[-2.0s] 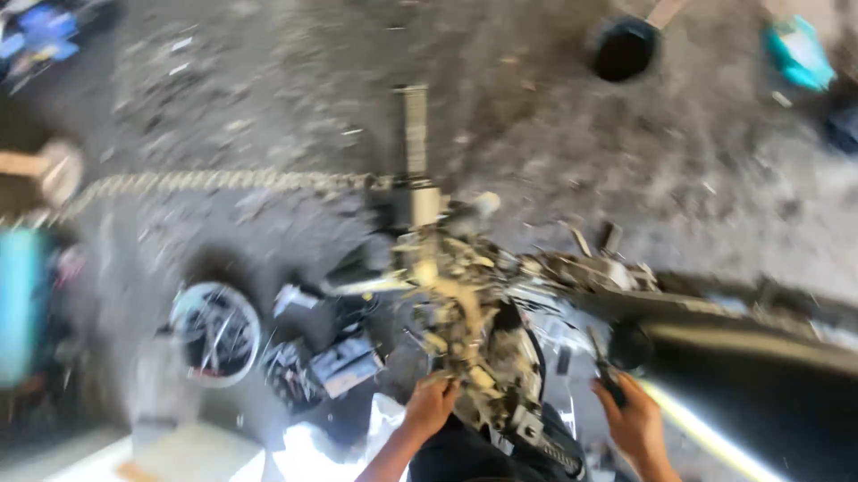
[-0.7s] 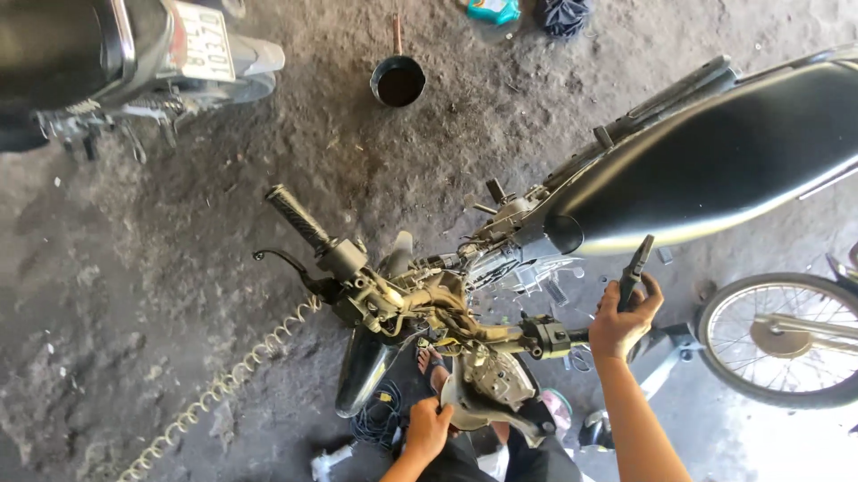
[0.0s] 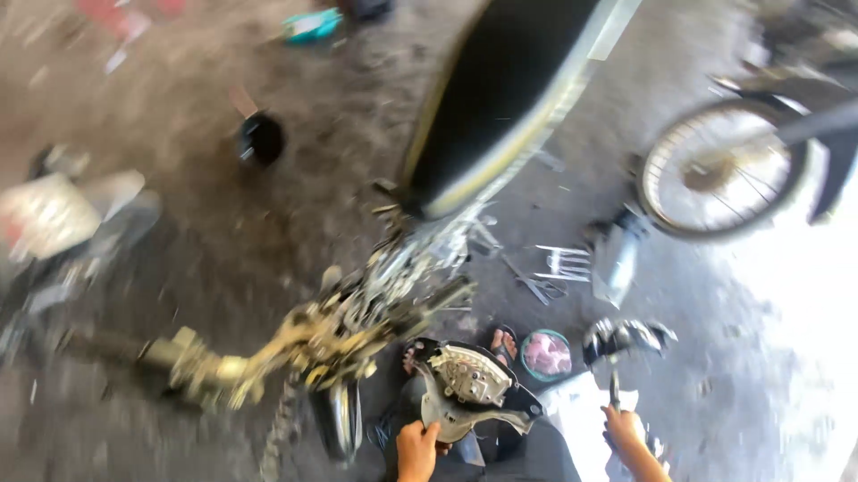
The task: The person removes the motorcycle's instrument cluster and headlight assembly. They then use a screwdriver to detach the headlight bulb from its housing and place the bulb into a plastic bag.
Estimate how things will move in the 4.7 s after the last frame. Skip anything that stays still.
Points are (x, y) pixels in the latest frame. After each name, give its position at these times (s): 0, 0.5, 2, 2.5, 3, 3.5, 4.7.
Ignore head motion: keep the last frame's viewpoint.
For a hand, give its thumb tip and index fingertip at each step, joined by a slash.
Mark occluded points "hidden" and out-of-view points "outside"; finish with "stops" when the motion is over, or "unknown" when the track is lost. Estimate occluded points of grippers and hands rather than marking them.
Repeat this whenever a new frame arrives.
instrument cluster in black plastic cover: (472, 391) (452, 384) (478, 317) (477, 344) (460, 340) (460, 319) (468, 310)
green-handled pliers: (614, 391) (571, 472) (498, 316) stops
red-handled screwdriver: hidden (470, 371) (470, 371) (470, 371) (470, 371) (453, 372) (480, 338)
left hand: (438, 420)/(439, 432) (421, 397)/(414, 413) (462, 334)/(459, 329) (465, 327)/(468, 312) (458, 334)/(456, 309) (455, 320)/(454, 302) (452, 328)/(451, 313)
right hand: (602, 405)/(605, 417) (577, 476)/(581, 481) (494, 320)/(485, 311) (483, 336)/(473, 324) (469, 331)/(468, 314) (460, 368)/(458, 361) (489, 344)/(487, 340)

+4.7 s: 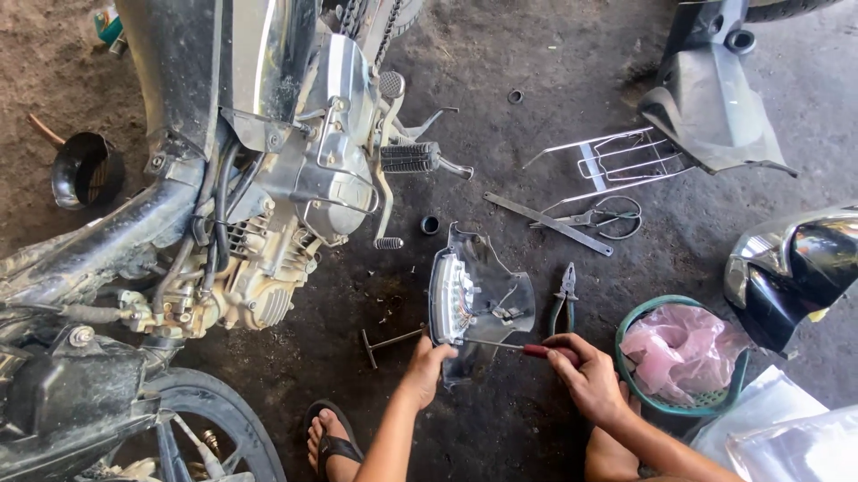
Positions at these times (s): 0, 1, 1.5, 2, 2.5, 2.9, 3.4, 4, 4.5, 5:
instrument cluster in black plastic cover: (476, 300) (472, 288) (473, 288) (472, 285) (478, 288) (476, 285) stops
red-handled screwdriver: (526, 349) (511, 351) (509, 347) (509, 341) (505, 331) (498, 327) (492, 334) (491, 327) stops
left hand: (450, 351)/(448, 322) (456, 335)/(438, 326) (455, 334)/(438, 325) (453, 333)/(438, 324) (453, 331)/(435, 321) (450, 330)/(434, 320) (451, 329)/(430, 320) stops
right hand: (550, 353)/(545, 347) (534, 364)/(533, 343) (530, 357)/(527, 339) (528, 345)/(526, 335) (515, 324)/(506, 338) (511, 335)/(504, 325) (493, 348)/(492, 334) (497, 342)/(508, 328) (493, 350)/(482, 332) (497, 351)/(486, 325)

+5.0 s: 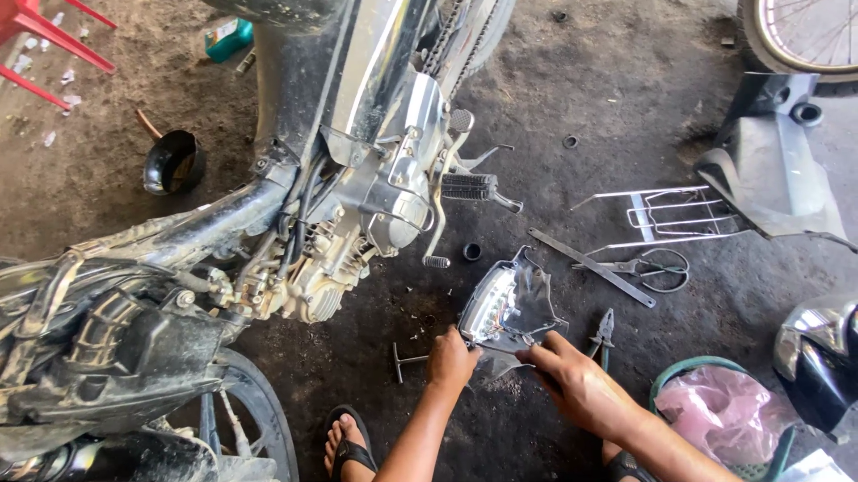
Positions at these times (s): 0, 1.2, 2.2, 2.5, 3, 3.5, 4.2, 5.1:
red-handled screwdriver: (523, 356) (529, 353) (535, 355) (542, 356) (556, 350) (555, 350) (537, 362) (546, 348)
right hand: (533, 376)/(525, 350) (536, 368)/(536, 354) (543, 372)/(537, 355) (557, 371)/(552, 356) (566, 362)/(562, 349) (563, 363)/(559, 350) (540, 394)/(530, 373) (554, 359)/(544, 351)

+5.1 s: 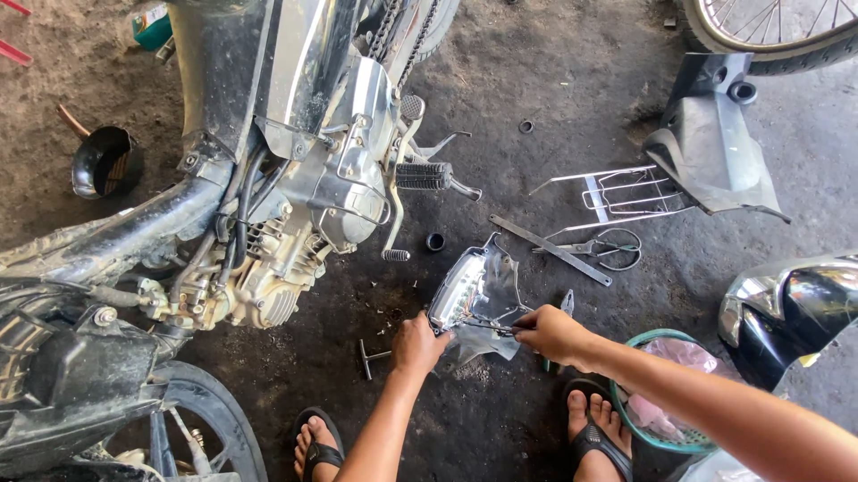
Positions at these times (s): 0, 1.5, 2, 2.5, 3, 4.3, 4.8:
instrument cluster in black plastic cover: (477, 299) (484, 299) (489, 302) (500, 308) (489, 317) (456, 310) (450, 319)
red-handled screwdriver: (512, 329) (513, 335) (523, 327) (544, 336) (545, 344) (511, 378) (507, 376)
left hand: (452, 336)/(431, 326) (451, 328)/(432, 312) (453, 326)/(432, 308) (461, 328)/(447, 315) (429, 320)/(426, 313) (414, 337)/(399, 316) (411, 348)/(393, 332)
right hand: (520, 339)/(511, 332) (530, 352)/(522, 327) (538, 337)/(543, 329) (553, 337)/(562, 324) (567, 353)/(562, 320) (488, 380)/(498, 377) (505, 381)/(514, 390)

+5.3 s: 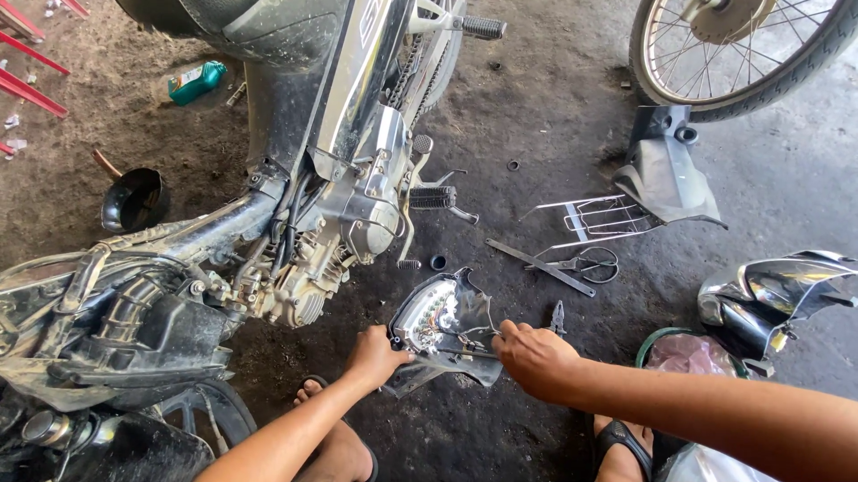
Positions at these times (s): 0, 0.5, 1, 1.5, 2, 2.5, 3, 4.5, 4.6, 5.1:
instrument cluster in black plastic cover: (444, 331) (449, 333) (479, 325) (468, 376) (467, 372) (438, 348) (441, 341) (431, 342) stops
red-handled screwdriver: (499, 355) (548, 296) (540, 283) (480, 293) (472, 301) (489, 346) (468, 349) (469, 339) stops
left hand: (412, 357)/(393, 350) (408, 360)/(399, 350) (436, 371)/(425, 333) (444, 325)/(452, 319) (453, 362)/(451, 327) (425, 339)/(418, 324) (424, 328)/(415, 324) (419, 327)/(410, 326) stops
right hand: (520, 365)/(511, 348) (523, 313)/(535, 324) (516, 305)/(518, 304) (477, 324)/(476, 317) (470, 327)/(483, 319) (492, 358)/(486, 341) (474, 364)/(465, 348) (476, 339)/(461, 318) (474, 341)/(460, 325) (472, 342)/(459, 316)

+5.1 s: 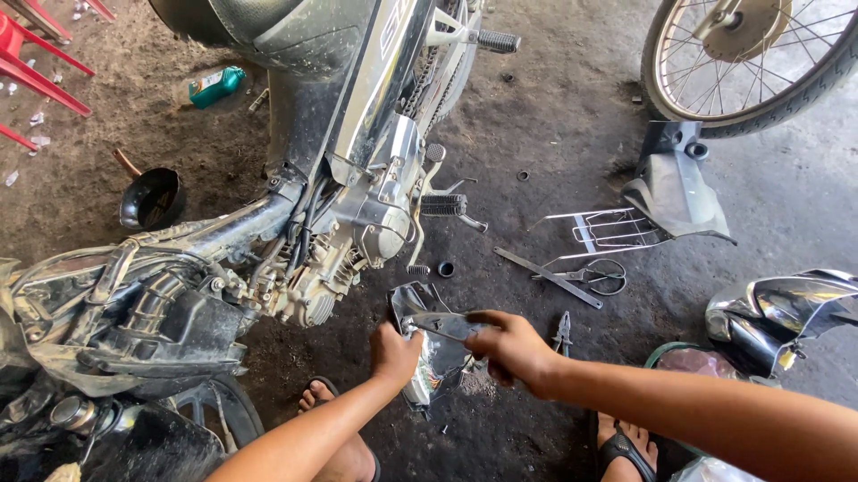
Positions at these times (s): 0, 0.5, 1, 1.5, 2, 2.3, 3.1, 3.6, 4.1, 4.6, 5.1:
instrument cluster in black plastic cover: (432, 345) (434, 344) (431, 338) (432, 337) (431, 337) (432, 337) (445, 339) (443, 336) (444, 329) (427, 335) (420, 327)
red-handled screwdriver: (468, 344) (468, 340) (467, 344) (468, 347) (471, 349) (470, 348) (482, 379) (492, 382) (514, 393) (557, 406) (565, 381)
left hand: (420, 330)/(410, 331) (421, 332)/(407, 329) (420, 328)/(410, 323) (420, 329)/(409, 321) (419, 328)/(406, 313) (417, 329)/(406, 315) (429, 333)/(418, 312) (434, 334)/(424, 308) (439, 338)/(424, 306) (412, 329)/(402, 316) (403, 321)/(389, 312)
right hand: (475, 350)/(463, 324) (477, 351)/(469, 333) (474, 347)/(467, 329) (478, 353)/(463, 335) (472, 344)/(469, 340) (471, 338)/(466, 339) (461, 361)/(466, 371) (452, 357)/(455, 352) (444, 336)/(433, 331) (476, 343)/(470, 333) (510, 342)/(509, 328)

